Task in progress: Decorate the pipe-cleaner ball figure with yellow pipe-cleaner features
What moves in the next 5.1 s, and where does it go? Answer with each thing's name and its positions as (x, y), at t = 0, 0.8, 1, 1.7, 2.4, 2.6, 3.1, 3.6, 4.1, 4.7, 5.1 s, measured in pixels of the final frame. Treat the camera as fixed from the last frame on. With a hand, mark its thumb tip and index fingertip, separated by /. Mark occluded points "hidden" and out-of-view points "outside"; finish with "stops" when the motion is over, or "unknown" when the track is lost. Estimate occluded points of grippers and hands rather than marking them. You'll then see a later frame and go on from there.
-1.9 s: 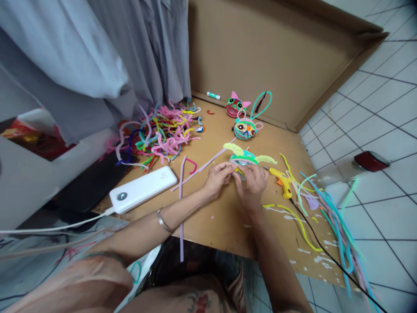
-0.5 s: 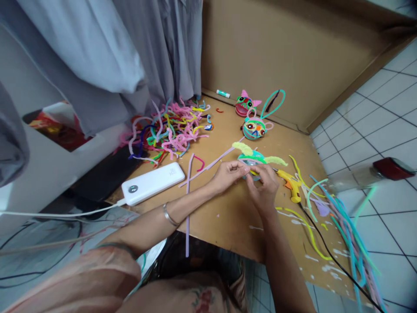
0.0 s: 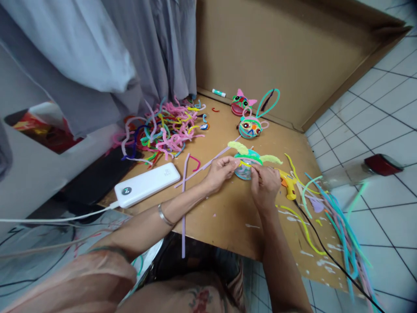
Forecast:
short yellow pipe cleaner: (244, 164) (237, 168) (239, 170) (242, 174) (248, 172) (248, 171) (244, 176) (247, 175) (245, 171) (243, 167) (242, 168)
left hand: (243, 161)/(237, 168) (244, 160)/(236, 167) (244, 161)/(239, 168) (250, 176)/(244, 174) (253, 178)/(249, 175) (249, 175)/(248, 175) (251, 175)/(249, 173) (247, 171)/(245, 174) (251, 173)/(244, 176) (245, 166)/(241, 170) (246, 166)/(241, 170)
right hand: (252, 169)/(248, 169) (234, 176)/(232, 181) (244, 175)/(242, 178) (247, 172)/(245, 179) (252, 170)/(250, 178) (251, 170)/(250, 176) (246, 173)/(246, 178) (246, 171)/(248, 175) (246, 174)/(245, 174) (247, 173)/(241, 175) (245, 174)/(240, 176)

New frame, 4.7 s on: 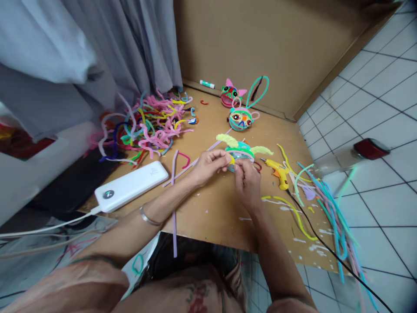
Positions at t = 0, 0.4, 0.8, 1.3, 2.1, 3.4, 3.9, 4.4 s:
short yellow pipe cleaner: (233, 160) (232, 161) (234, 165) (237, 166) (230, 162) (235, 161) (235, 159) (227, 152)
left hand: (233, 159)/(230, 163) (235, 159)/(231, 163) (235, 160)/(230, 166) (237, 162)/(232, 166) (232, 158)/(227, 161) (230, 157)/(225, 162) (229, 155)/(225, 159) (226, 151)/(221, 157)
right hand: (236, 166)/(231, 168) (235, 167)/(230, 169) (231, 166)/(230, 162) (235, 166)/(231, 162) (232, 169)/(228, 173) (258, 171)/(255, 173) (261, 166)/(260, 161) (231, 156)/(228, 157)

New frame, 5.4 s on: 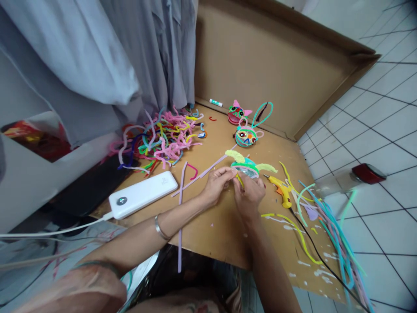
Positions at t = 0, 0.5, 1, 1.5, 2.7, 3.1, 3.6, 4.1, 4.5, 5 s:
short yellow pipe cleaner: (238, 178) (236, 173) (234, 168) (237, 172) stops
left hand: (238, 171)/(234, 178) (245, 176)/(236, 179) (235, 165)/(230, 170) (238, 169)/(231, 177) (240, 169)/(230, 182) (243, 169)/(231, 183) (243, 172)/(236, 179) (236, 169)/(233, 177) (234, 170)/(234, 177) (239, 171)/(236, 180)
right hand: (235, 177)/(236, 173) (239, 178)/(236, 172) (237, 177)/(233, 179) (233, 181)/(234, 177) (237, 177)/(237, 173) (238, 177)/(235, 172) (247, 174)/(241, 171) (237, 178)/(234, 178) stops

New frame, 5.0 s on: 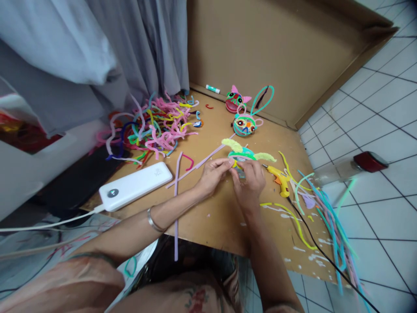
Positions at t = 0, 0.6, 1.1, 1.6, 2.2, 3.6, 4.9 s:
left hand: (236, 160)/(233, 170) (235, 159)/(225, 173) (240, 163)/(234, 169) (242, 166)/(234, 173) (235, 161)/(231, 167) (238, 160)/(232, 168) (235, 157)/(226, 174)
right hand: (233, 167)/(234, 165) (235, 167)/(237, 163) (235, 167)/(234, 163) (248, 165)/(242, 165) (235, 170)/(231, 167) (234, 168)/(231, 164) (232, 168)/(231, 166)

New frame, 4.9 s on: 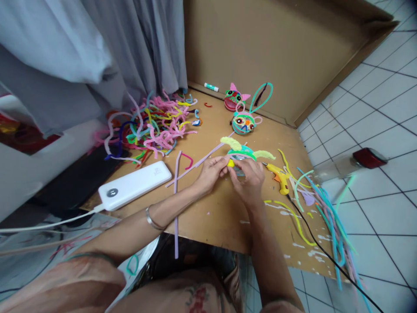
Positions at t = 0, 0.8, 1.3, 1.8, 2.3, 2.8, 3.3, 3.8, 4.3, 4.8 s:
short yellow pipe cleaner: (231, 163) (231, 161) (233, 166) (231, 171) (232, 171) (232, 174) (234, 169) (235, 167) (232, 167) (234, 173)
left hand: (234, 155)/(225, 173) (235, 156)/(230, 165) (237, 161)/(229, 171) (239, 168)/(229, 174) (238, 167)/(228, 173) (238, 171)/(228, 175) (236, 167)/(227, 174) (238, 165)/(228, 172) (238, 163)/(227, 171) (241, 169)/(229, 175)
right hand: (230, 166)/(230, 164) (236, 163)/(233, 160) (237, 164)/(233, 166) (237, 171)/(230, 169) (237, 172)/(234, 169) (237, 172)/(234, 175) (232, 171)/(230, 173) (233, 171)/(233, 174) (238, 170)/(237, 175) (240, 171)/(236, 173)

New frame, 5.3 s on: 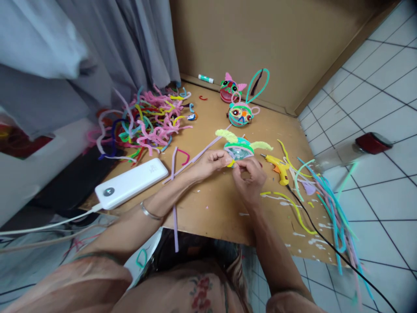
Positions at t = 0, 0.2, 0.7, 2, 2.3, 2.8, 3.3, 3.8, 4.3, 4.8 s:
left hand: (236, 159)/(225, 167) (235, 159)/(226, 166) (233, 154)/(224, 164) (233, 154)/(225, 165) (234, 157)/(226, 167) (231, 151)/(229, 168) (235, 158)/(229, 165) (237, 160)/(228, 167) (237, 160)/(231, 165) (231, 161)/(228, 162)
right hand: (237, 164)/(233, 169) (235, 164)/(231, 168) (233, 163)/(231, 165) (248, 160)/(247, 169) (233, 162)/(230, 158) (235, 161)/(233, 159) (234, 161)/(234, 160) (238, 161)/(234, 161) (239, 161)/(236, 164) (250, 159)/(248, 161)

